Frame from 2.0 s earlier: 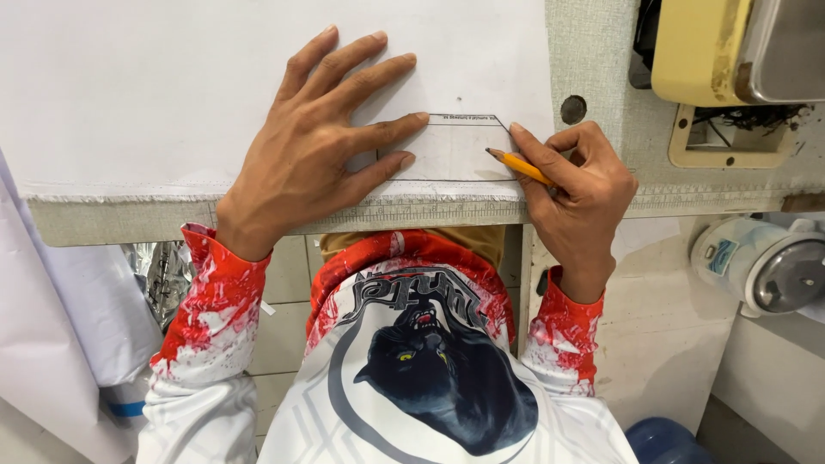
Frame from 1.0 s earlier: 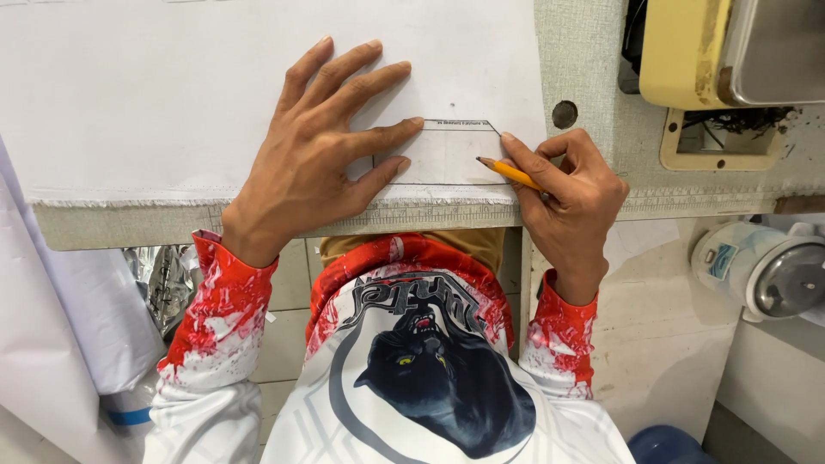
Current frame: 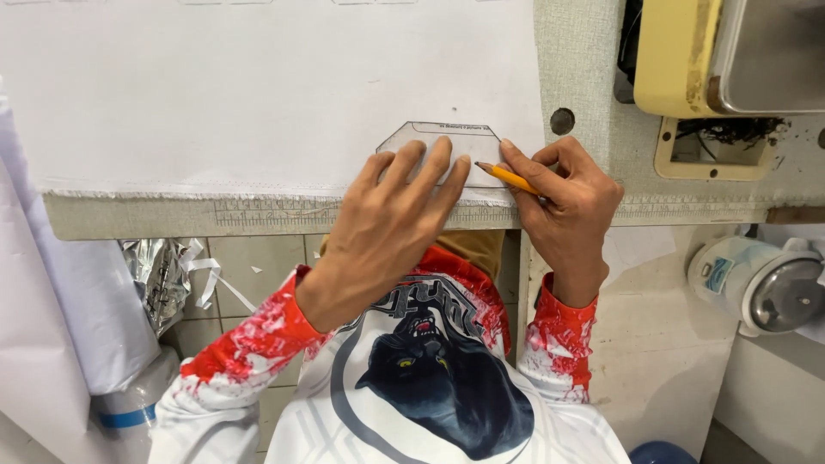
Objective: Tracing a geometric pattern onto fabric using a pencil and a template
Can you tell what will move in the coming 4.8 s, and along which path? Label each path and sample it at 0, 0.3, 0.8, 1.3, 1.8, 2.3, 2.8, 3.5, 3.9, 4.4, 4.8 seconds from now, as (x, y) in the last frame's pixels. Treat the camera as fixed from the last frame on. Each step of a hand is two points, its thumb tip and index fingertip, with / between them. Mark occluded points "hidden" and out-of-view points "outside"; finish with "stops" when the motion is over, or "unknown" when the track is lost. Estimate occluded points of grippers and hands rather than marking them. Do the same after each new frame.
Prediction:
yellow pencil: (514, 179) (514, 178) (513, 179) (547, 186) (536, 175) (530, 180) (558, 204) (582, 197) (558, 194) (551, 191) (549, 191)
translucent plastic template: (445, 156) (443, 155) (442, 156) (444, 157) (443, 153) (448, 150) (480, 163) (511, 152) (485, 157) (478, 150) (479, 152)
white fabric sheet: (273, 90) (273, 90) (273, 90) (273, 90) (273, 90) (273, 90) (293, 109) (308, 73) (295, 88) stops
left hand: (434, 193)/(460, 156) (493, 245)/(482, 164) (500, 236)/(479, 170) (437, 205)/(488, 164) (442, 193)/(490, 157) (436, 200)/(488, 155) (473, 224)/(510, 166) (307, 74)/outside (418, 141)/(406, 78) (436, 153)/(439, 121) (438, 155)/(438, 127)
right hand: (502, 161)/(503, 142) (505, 160)/(506, 141) (506, 161)/(505, 141) (525, 183)/(553, 136) (516, 171)/(526, 151) (514, 164)/(517, 149) (542, 186)/(547, 173) (562, 174)/(572, 155) (539, 172)/(545, 154) (534, 166)/(541, 148) (534, 168)/(541, 150)

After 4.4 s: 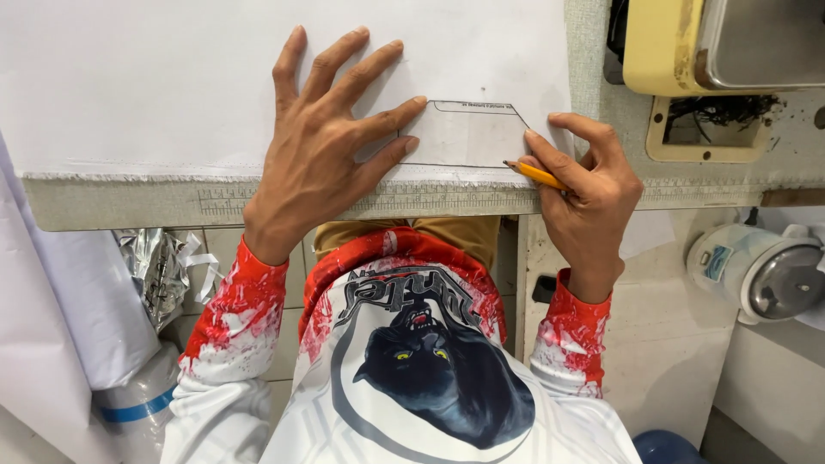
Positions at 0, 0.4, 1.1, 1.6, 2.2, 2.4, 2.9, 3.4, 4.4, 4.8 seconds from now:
yellow pencil: (540, 175) (539, 175) (541, 174) (541, 175) (541, 177) (545, 172) (543, 169) (544, 172) (738, 155) (641, 53)
left hand: (421, 136)/(424, 105) (423, 139)/(424, 110) (424, 141)/(423, 118) (423, 139)/(423, 116) (425, 141)/(423, 118) (425, 140)/(425, 111) (448, 181)/(473, 149) (480, 219)/(513, 152) (445, 176)/(508, 153) (454, 174)/(509, 152)
right hand: (523, 151)/(530, 132) (523, 152)/(530, 133) (528, 151)/(532, 132) (523, 153)/(534, 132) (522, 153)/(534, 133) (532, 151)/(533, 134) (535, 149)/(531, 132) (535, 153)/(529, 135) (765, 189)/(702, 164) (537, 62)/(524, 72)

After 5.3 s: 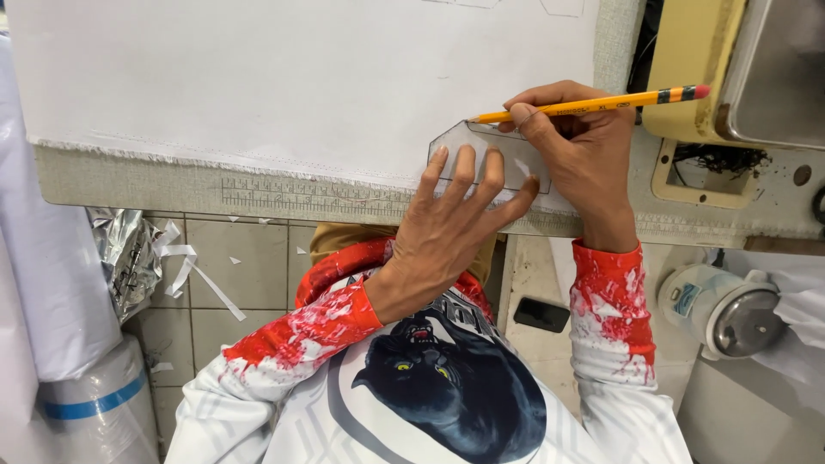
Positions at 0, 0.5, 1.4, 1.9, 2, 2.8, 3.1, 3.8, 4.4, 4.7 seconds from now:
yellow pencil: (590, 106) (605, 105) (664, 162) (660, 184) (664, 196) (579, 209) (582, 212) (663, 204) (640, 185) (643, 187)
translucent plastic template: (490, 156) (489, 155) (492, 155) (492, 154) (492, 154) (498, 152) (511, 160) (514, 156) stops
left hand: (486, 187)/(531, 175) (483, 189)/(530, 174) (450, 200)/(533, 176) (451, 199)/(533, 175) (456, 196)/(533, 175) (504, 223)/(519, 155) (497, 148)/(503, 160) (507, 152)/(517, 162) (510, 152)/(531, 166) (512, 152)/(531, 165)
right hand: (511, 104)/(510, 100) (523, 99)/(522, 99) (593, 129)/(591, 129) (592, 145)/(584, 146) (596, 155)/(589, 157) (554, 168)/(552, 164) (559, 169)/(556, 165) (613, 173)/(602, 155) (588, 156)/(579, 139) (590, 155)/(579, 142)

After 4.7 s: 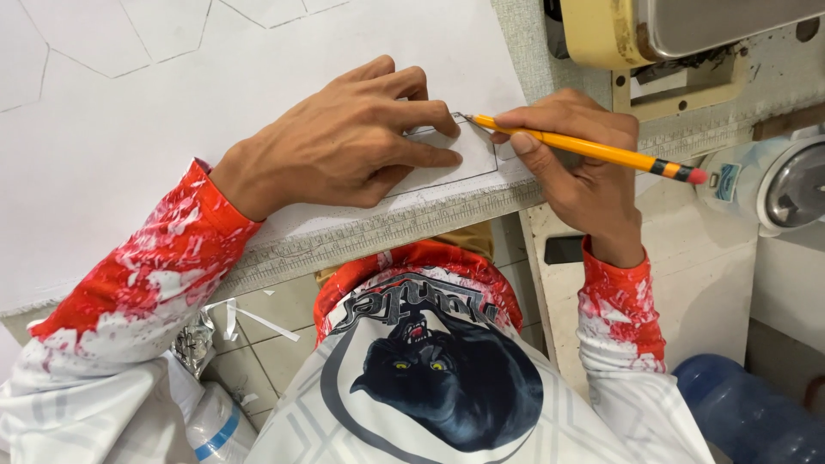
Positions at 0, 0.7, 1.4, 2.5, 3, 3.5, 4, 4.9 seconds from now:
yellow pencil: (583, 147) (592, 203) (584, 201) (485, 202) (486, 199) (486, 200) (475, 205) (573, 184)
left hand: (431, 156)/(459, 159) (430, 158)/(457, 159) (428, 157)/(454, 157) (433, 166)/(446, 171) (395, 178)/(422, 180) (397, 193)/(421, 181) (388, 177)/(396, 180) (379, 178)/(439, 170)
right hand: (513, 132)/(500, 117) (525, 165)/(519, 152) (524, 166)/(518, 149) (413, 203)/(413, 196) (414, 200)/(414, 192) (416, 198)/(417, 189) (405, 204)/(408, 192) (502, 171)/(504, 171)

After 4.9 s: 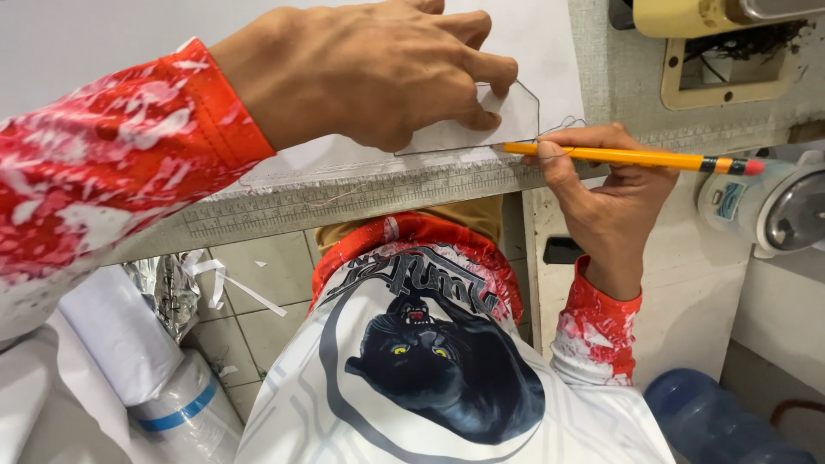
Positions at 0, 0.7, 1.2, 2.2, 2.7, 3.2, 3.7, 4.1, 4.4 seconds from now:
yellow pencil: (625, 157) (674, 148) (682, 153) (535, 139) (489, 122) (484, 134) (309, 84) (327, 152) (347, 149)
translucent plastic template: (470, 121) (468, 117) (469, 115) (468, 103) (456, 105) (454, 114) (452, 102) stops
left hand: (420, 133)/(483, 132) (423, 128)/(486, 128) (423, 125)/(485, 125) (414, 150)/(436, 118) (424, 147)/(447, 113) (421, 81)/(460, 45) (376, 36)/(373, 36) (396, 92)/(400, 84) (402, 92)/(401, 89)
right hand: (550, 139)/(552, 139) (586, 125)/(588, 128) (599, 127)/(599, 129) (517, 117)/(507, 110) (460, 111)/(454, 97) (466, 109)/(453, 98) (462, 113)/(414, 106) (454, 116)/(416, 112) (463, 110)/(416, 111)

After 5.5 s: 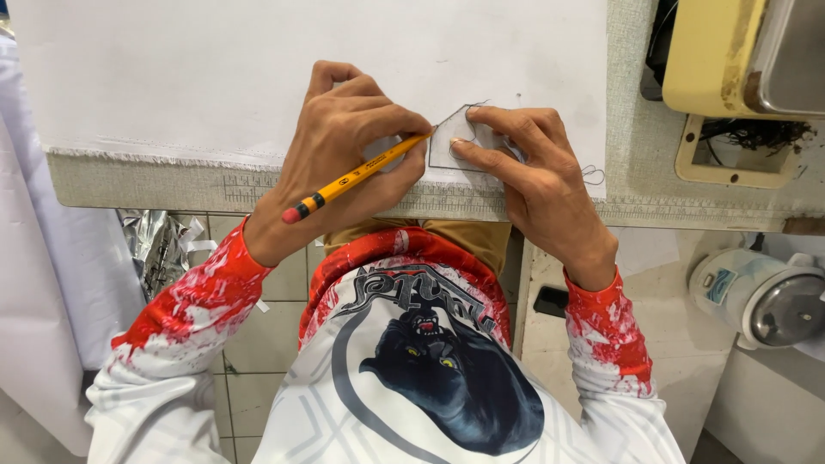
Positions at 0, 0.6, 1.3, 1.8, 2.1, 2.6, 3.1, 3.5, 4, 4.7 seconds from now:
yellow pencil: (360, 173) (393, 143) (392, 222) (403, 232) (398, 257) (344, 156) (316, 169) (308, 171) (310, 165) (312, 160)
translucent plastic template: (490, 139) (490, 141) (490, 138) (491, 139) (489, 138) (540, 160) (556, 210) (681, 345) (562, 291) (628, 359)
white fabric sheet: (307, 77) (307, 77) (307, 77) (307, 77) (307, 77) (307, 77) (291, 68) (372, 90) stops
left hand: (429, 138)/(432, 137) (454, 121)/(454, 121) (432, 164)/(427, 168) (430, 168)/(423, 180) (428, 188)/(420, 198) (406, 133)/(401, 82) (389, 156)/(380, 97) (386, 158)/(374, 98) (385, 159)/(370, 98) (388, 151)/(374, 96)
right hand: (494, 150)/(458, 140) (503, 148)/(456, 139) (493, 149)/(457, 139) (499, 148)/(457, 140) (498, 146)/(455, 139) (532, 166)/(543, 131) (545, 201)/(589, 139) (742, 317)/(726, 333) (588, 277)/(591, 294) (676, 310)/(683, 309)

